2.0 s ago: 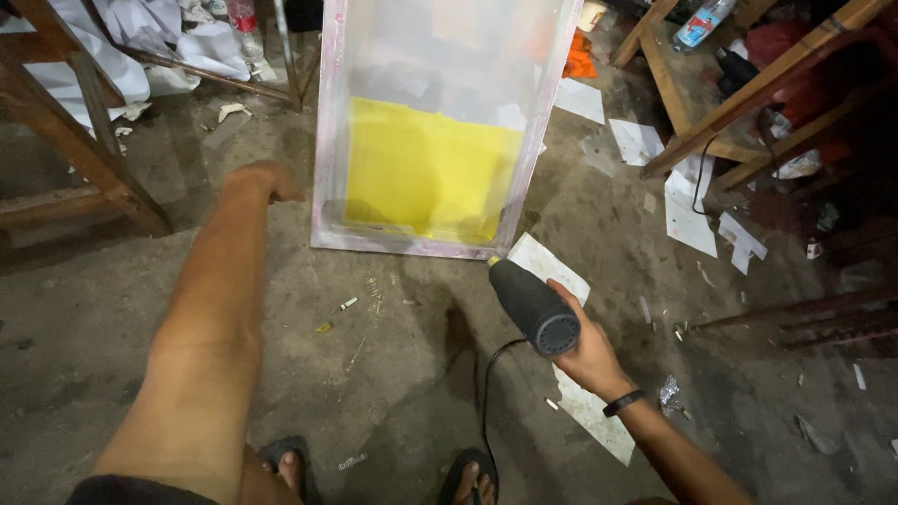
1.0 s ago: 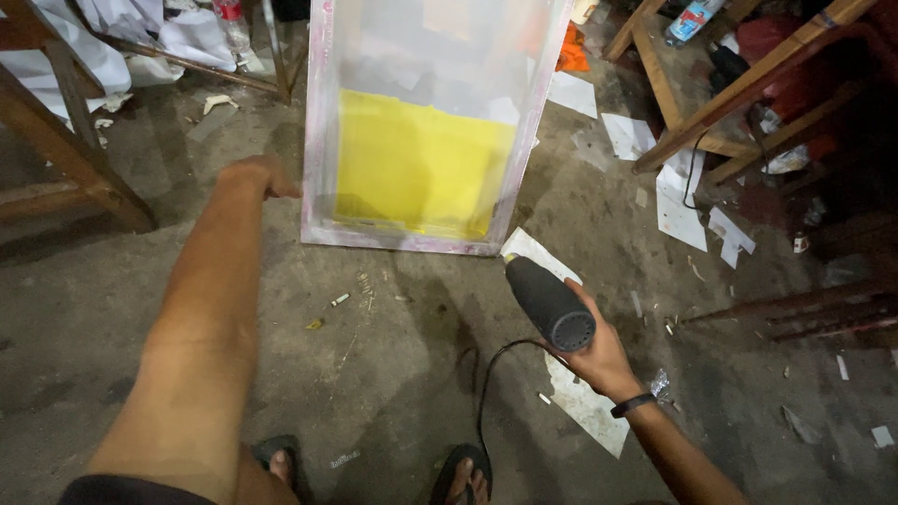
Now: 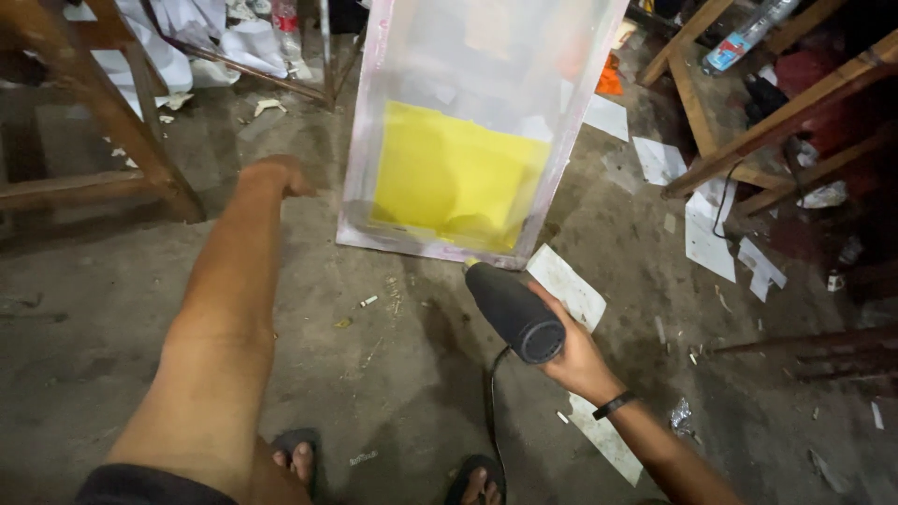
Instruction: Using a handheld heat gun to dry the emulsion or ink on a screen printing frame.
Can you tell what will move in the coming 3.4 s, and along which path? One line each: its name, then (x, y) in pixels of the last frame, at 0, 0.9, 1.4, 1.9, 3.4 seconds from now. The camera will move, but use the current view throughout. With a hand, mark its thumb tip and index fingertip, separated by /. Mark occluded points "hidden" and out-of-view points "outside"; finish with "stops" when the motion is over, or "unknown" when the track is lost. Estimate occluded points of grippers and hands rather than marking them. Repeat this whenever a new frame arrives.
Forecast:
black heat gun: (514, 310) (471, 300) (516, 308) (541, 311) (603, 269)
left hand: (300, 186)/(290, 195) (278, 197)/(256, 195) (297, 194)/(275, 199) (292, 194)/(284, 200) (315, 184)/(298, 189)
right hand: (521, 352)/(529, 282) (490, 339)/(481, 269) (525, 351)/(528, 282) (539, 353)/(557, 282) (586, 309)/(629, 257)

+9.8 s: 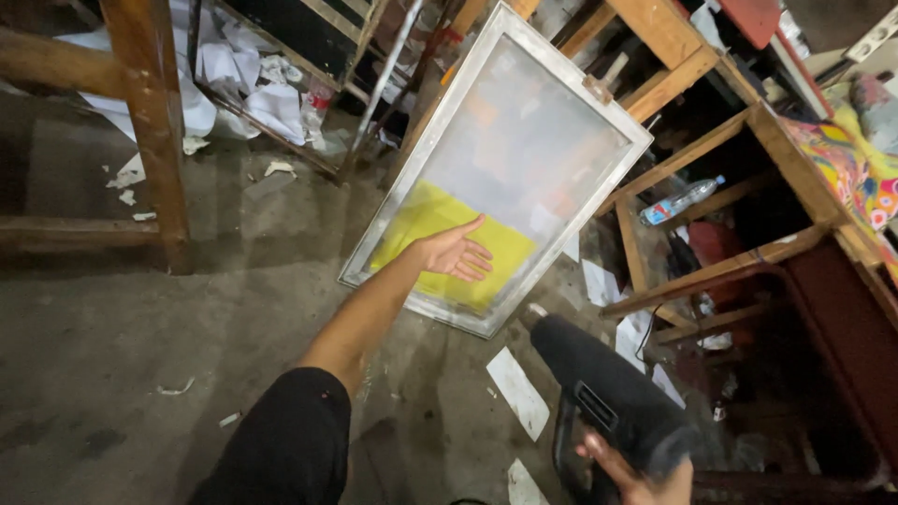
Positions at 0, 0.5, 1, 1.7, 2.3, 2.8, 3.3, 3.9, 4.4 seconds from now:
black heat gun: (610, 393) (530, 351) (594, 369) (600, 367) (554, 342) (522, 325) (520, 337) (580, 371) (605, 378)
left hand: (482, 214)/(494, 260) (452, 203)/(465, 230) (383, 242)/(379, 239) (313, 262)/(289, 237) (354, 254)/(339, 232) (330, 261)/(313, 248) (425, 199)/(421, 222) (503, 221)/(508, 241) (482, 238)/(477, 238)
right hand: (590, 452)/(592, 439) (512, 389)/(550, 339) (569, 396)/(586, 383) (573, 389)/(582, 390) (534, 374)/(576, 337) (503, 359)/(546, 316) (504, 374)/(546, 327) (559, 396)/(601, 366) (583, 399)/(627, 378)

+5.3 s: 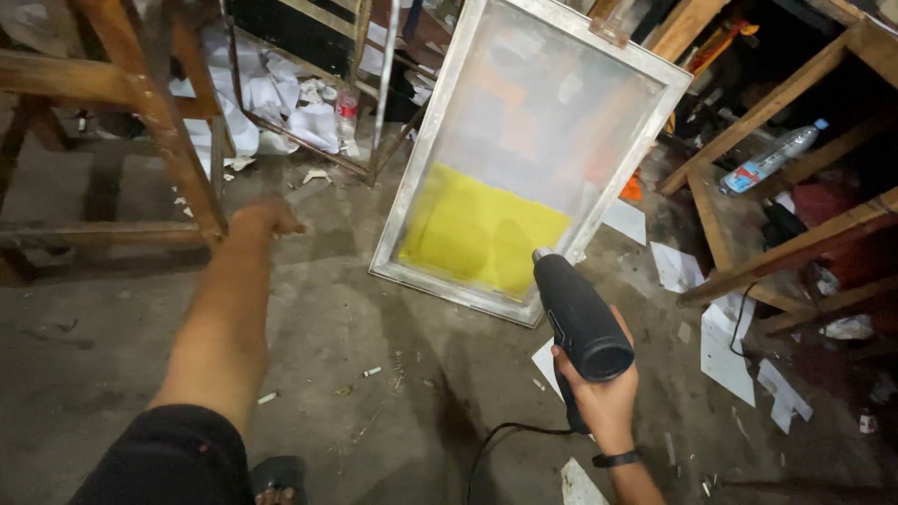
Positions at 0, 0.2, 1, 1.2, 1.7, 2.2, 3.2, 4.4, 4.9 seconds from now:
black heat gun: (579, 317) (565, 308) (513, 291) (502, 294) (558, 314) (600, 330) (616, 338) (508, 293) (513, 307)
left hand: (307, 231)/(285, 232) (310, 234)/(290, 238) (273, 233)/(257, 226) (277, 234)/(265, 225) (309, 229)/(291, 217) (319, 231)/(292, 209) (300, 228)/(285, 224) (315, 223)/(295, 222) (325, 221)/(303, 218)
right hand: (558, 352)/(613, 310) (543, 347)/(596, 300) (498, 336)/(546, 276) (489, 340)/(534, 278) (539, 356)/(594, 303) (570, 359)/(633, 319) (589, 371)/(648, 333) (495, 334)/(536, 277) (508, 349)/(541, 286)

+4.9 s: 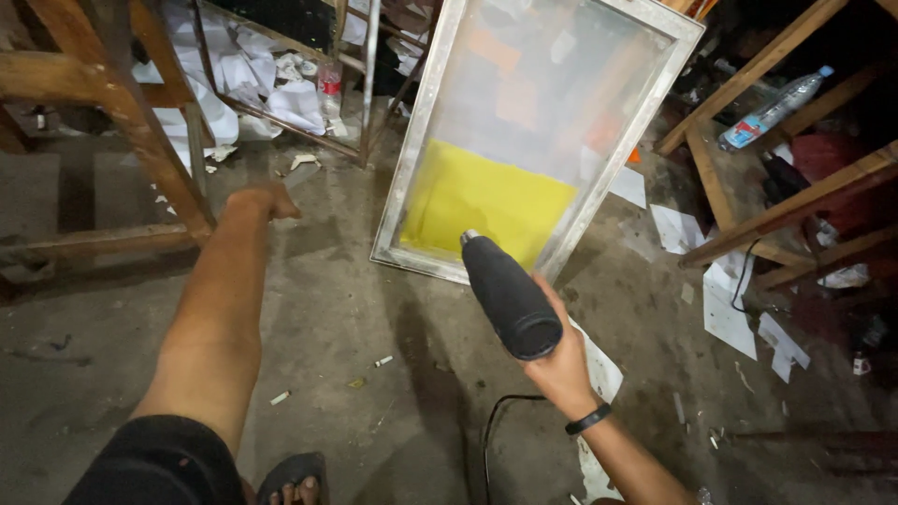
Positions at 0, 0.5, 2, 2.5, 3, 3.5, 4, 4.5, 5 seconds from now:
black heat gun: (509, 296) (562, 311) (594, 324) (550, 305) (510, 286) (477, 286) (524, 300) (571, 313) (598, 319)
left hand: (303, 212)/(278, 209) (304, 208)/(278, 200) (320, 204)/(295, 200) (296, 213)/(271, 197) (288, 208)/(265, 197) (290, 209)/(262, 205) (296, 205)/(271, 198) (305, 204)/(279, 198) (318, 203)/(290, 198)
right hand: (507, 340)/(538, 272) (546, 353)/(592, 292) (573, 358)/(619, 310) (539, 348)/(577, 287) (508, 330)/(533, 265) (490, 330)/(500, 258) (532, 347)/(550, 278) (556, 353)/(597, 299) (575, 348)/(622, 305)

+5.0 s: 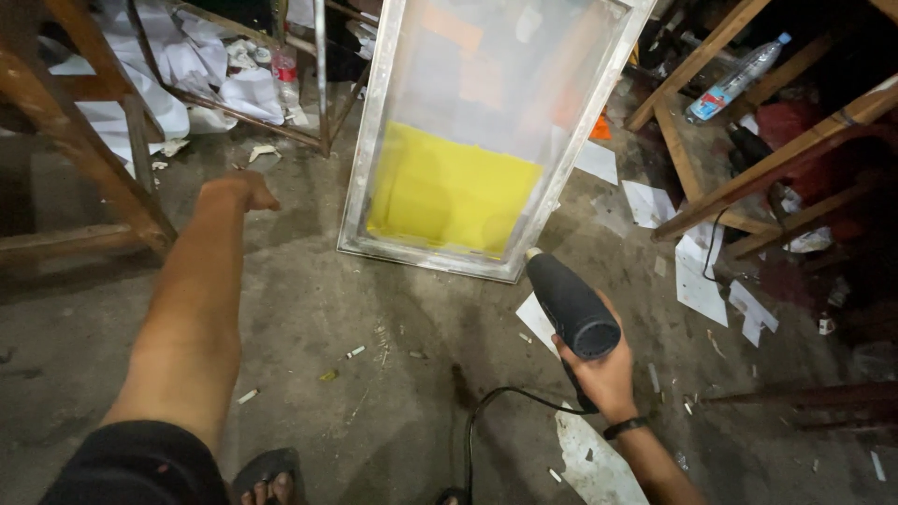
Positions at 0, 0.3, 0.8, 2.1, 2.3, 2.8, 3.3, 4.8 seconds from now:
black heat gun: (572, 306) (581, 311) (552, 308) (450, 279) (439, 282) (465, 288) (502, 296) (560, 312)
left hand: (281, 201)/(252, 197) (290, 205)/(261, 200) (291, 211)/(263, 195) (251, 209)/(225, 192) (255, 208)/(228, 192) (256, 206)/(231, 197) (269, 204)/(243, 201) (291, 196)/(271, 199)
right hand: (551, 337)/(597, 291) (559, 345)/(603, 300) (542, 348)/(577, 296) (454, 321)/(471, 252) (452, 326)/(457, 256) (477, 330)/(484, 263) (509, 338)/(523, 274) (546, 349)/(584, 296)

